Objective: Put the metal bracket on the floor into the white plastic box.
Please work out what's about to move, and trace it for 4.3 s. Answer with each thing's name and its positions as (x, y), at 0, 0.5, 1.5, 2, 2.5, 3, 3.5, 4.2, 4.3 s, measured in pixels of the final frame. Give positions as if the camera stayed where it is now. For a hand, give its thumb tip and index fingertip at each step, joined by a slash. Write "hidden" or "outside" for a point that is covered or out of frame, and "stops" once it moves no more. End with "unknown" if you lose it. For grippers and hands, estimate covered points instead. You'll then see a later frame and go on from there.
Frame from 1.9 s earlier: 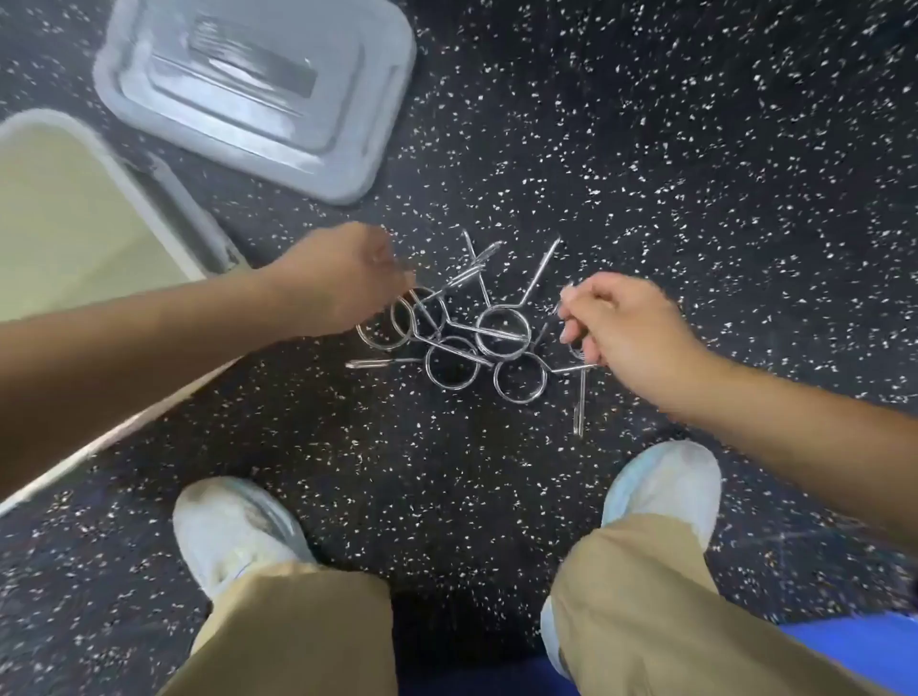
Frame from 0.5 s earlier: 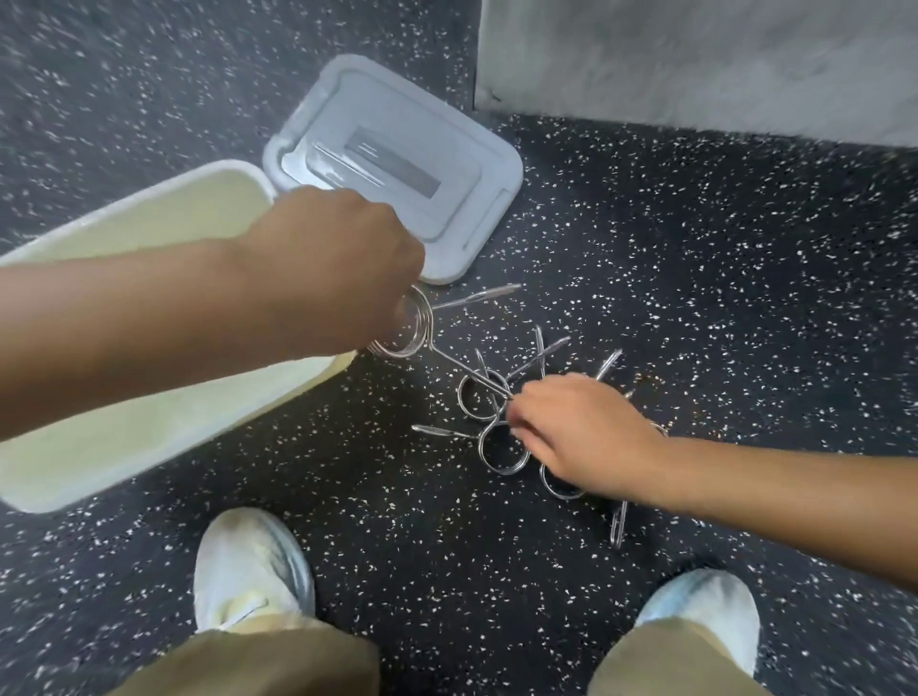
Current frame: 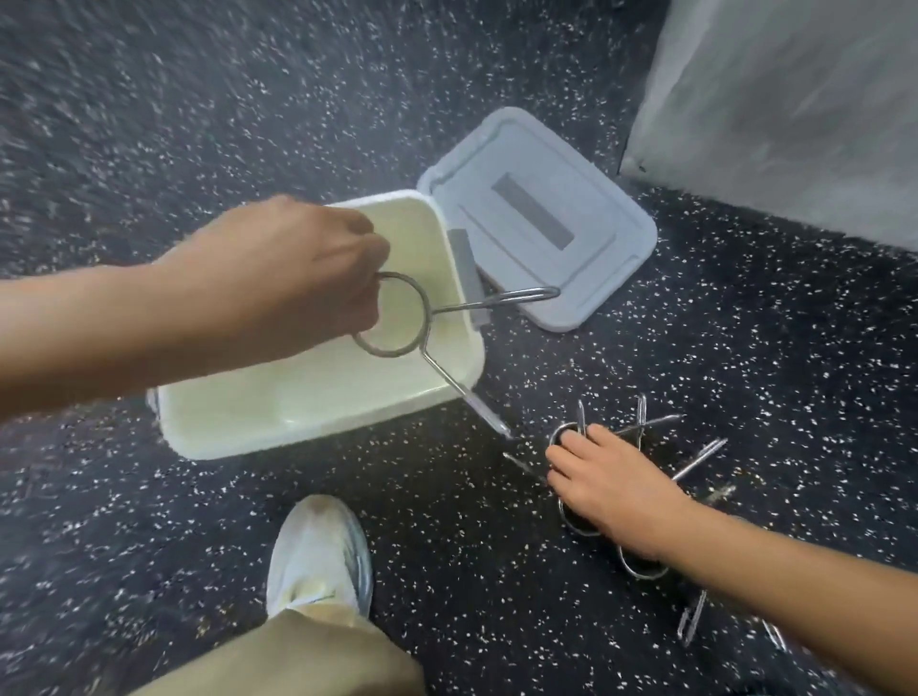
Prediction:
metal spring clip: (426, 333) (309, 310) (325, 361) stops
metal spring clip: (571, 502) (556, 446) (379, 273) (398, 327) stops
metal spring clip: (588, 433) (588, 433) (588, 433) (588, 433) (588, 433) (588, 433) (588, 433) (600, 452) (602, 453)
left hand: (375, 277)/(334, 282) (262, 243)/(260, 251) (260, 309)/(264, 317) (277, 324)/(249, 337) (280, 334)/(254, 338) (350, 330)/(305, 326) (569, 414)/(545, 410) (559, 424)/(541, 444) (556, 425)/(545, 443)
right hand: (590, 492)/(578, 487) (562, 449)/(571, 461) (373, 236)/(391, 293) (411, 329)/(409, 342) (389, 325)/(394, 331) (425, 281)/(463, 330) (703, 435)/(740, 489) (666, 471)/(671, 466) (665, 472)/(666, 461)

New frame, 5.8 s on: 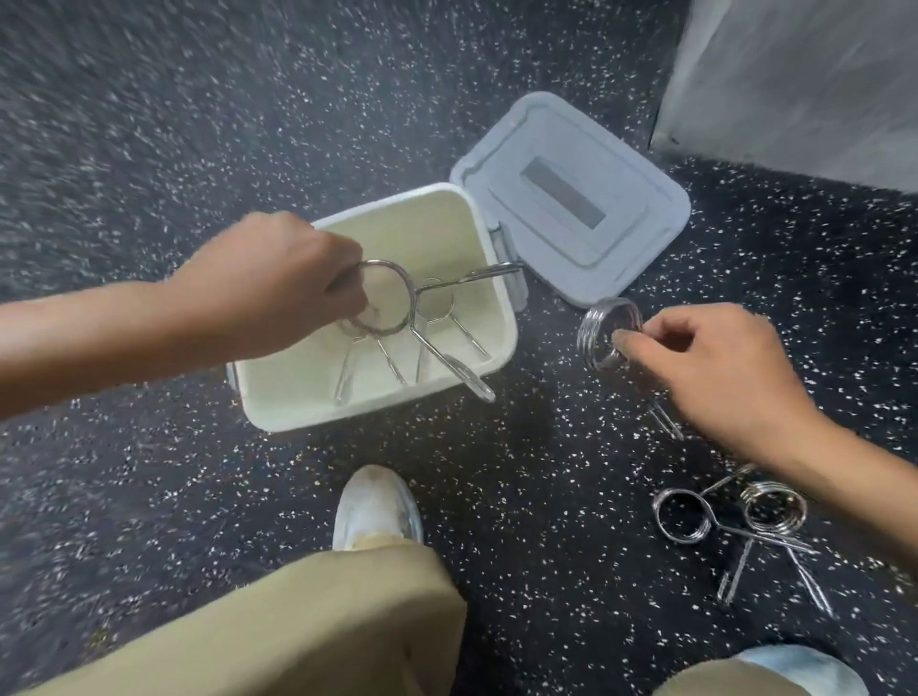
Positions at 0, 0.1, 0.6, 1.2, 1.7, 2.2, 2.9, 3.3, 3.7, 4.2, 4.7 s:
metal spring clip: (413, 309) (385, 287) (352, 314) (353, 331) (346, 342) stops
metal spring clip: (622, 359) (602, 350) (502, 306) (453, 305) (391, 272) (428, 307) (435, 287) stops
left hand: (351, 279)/(309, 291) (326, 249)/(285, 258) (311, 269)/(309, 281) (322, 296)/(336, 297) (313, 295)/(285, 303) (332, 298)/(307, 304) (373, 291)/(350, 296) (514, 341)/(481, 345) (657, 444)/(617, 438) (682, 500)/(642, 505) (650, 482)/(637, 487)
right hand: (616, 329)/(635, 371) (597, 319)/(620, 368) (502, 287)/(500, 314) (456, 297)/(453, 318) (396, 269)/(392, 281) (430, 317)/(436, 306) (419, 284)/(408, 304) (580, 364)/(568, 390) (765, 447)/(747, 465) (830, 495)/(812, 514) (831, 528)/(808, 543)

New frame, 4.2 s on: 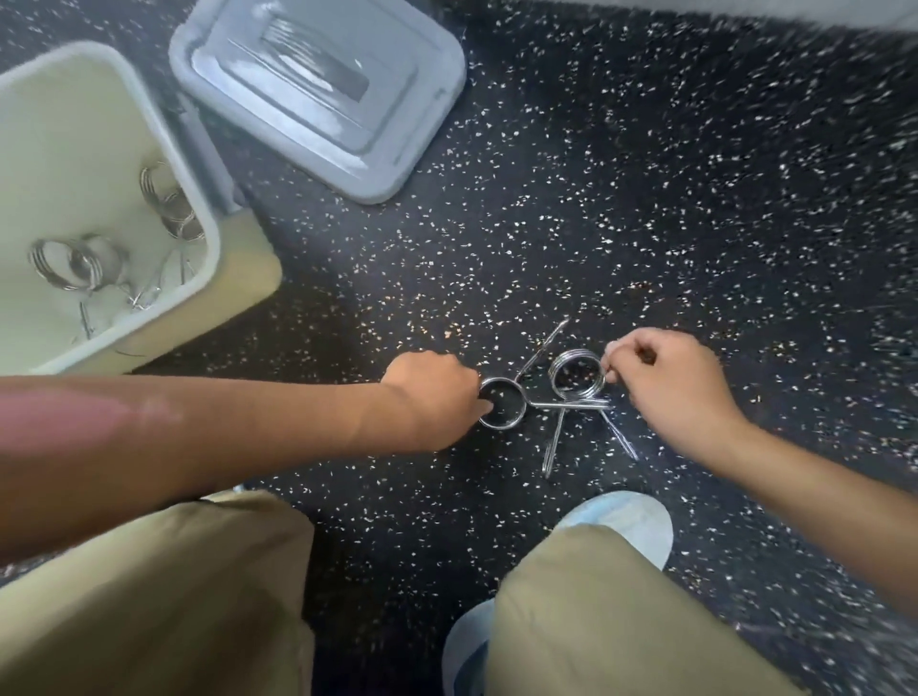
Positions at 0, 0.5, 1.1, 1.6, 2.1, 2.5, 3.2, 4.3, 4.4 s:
metal spring clip: (524, 396) (511, 386) (446, 387) (306, 281) outside outside (22, 286) outside outside
metal spring clip: (578, 397) (580, 399) (580, 394) (514, 315) (317, 170) (14, 35) (120, 224) (148, 228) (148, 228)
left hand: (492, 389)/(446, 403) (461, 379)/(438, 387) (385, 364)/(356, 370) (234, 249)/(178, 273) outside outside outside outside outside
right hand: (616, 350)/(601, 373) (624, 381)/(604, 402) (573, 392)/(553, 427) (510, 299)/(496, 348) (304, 152)/(306, 229) outside/(22, 121) (148, 240)/(107, 252) (67, 6)/(56, 63) outside/(184, 45)

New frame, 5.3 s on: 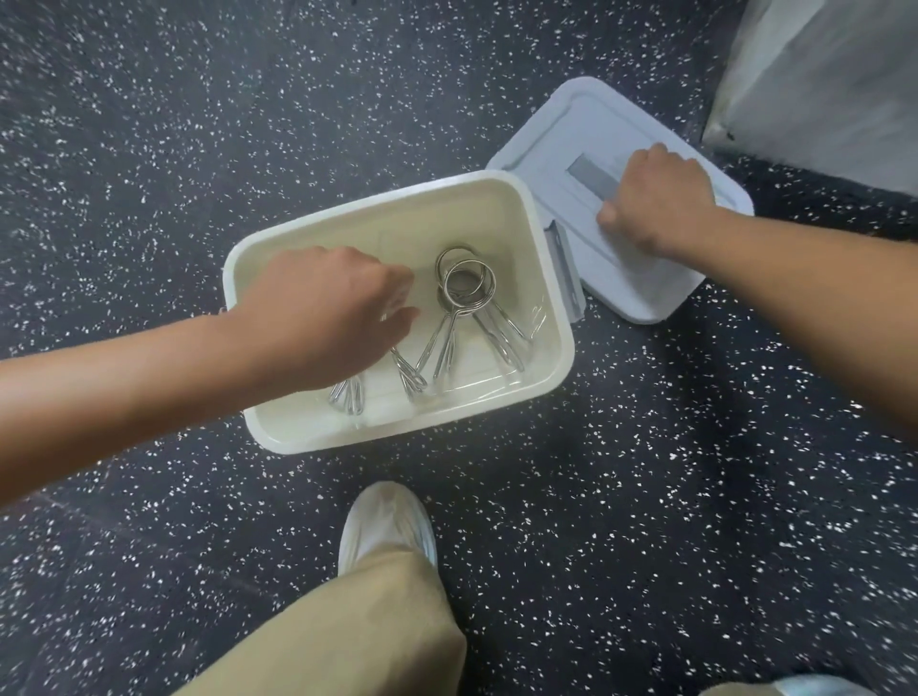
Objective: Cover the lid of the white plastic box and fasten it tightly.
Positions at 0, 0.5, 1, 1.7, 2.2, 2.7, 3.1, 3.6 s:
gray plastic box lid: (617, 195) (683, 213) (574, 239) (375, 312) (387, 310) (389, 310) (385, 311) (401, 311)
left hand: (419, 300)/(377, 307) (415, 304)/(367, 310) (364, 237)/(330, 248) (266, 280)/(222, 225) (283, 322)/(193, 266) (267, 354)/(224, 333) (303, 302)/(240, 215) (476, 293)/(443, 293)
right hand: (617, 193)/(646, 167) (700, 209)/(732, 208) (601, 225)/(634, 208) (360, 295)/(382, 293) (467, 240)/(485, 183) (506, 274)/(506, 287) (523, 261)/(548, 263) (544, 266)/(545, 247)

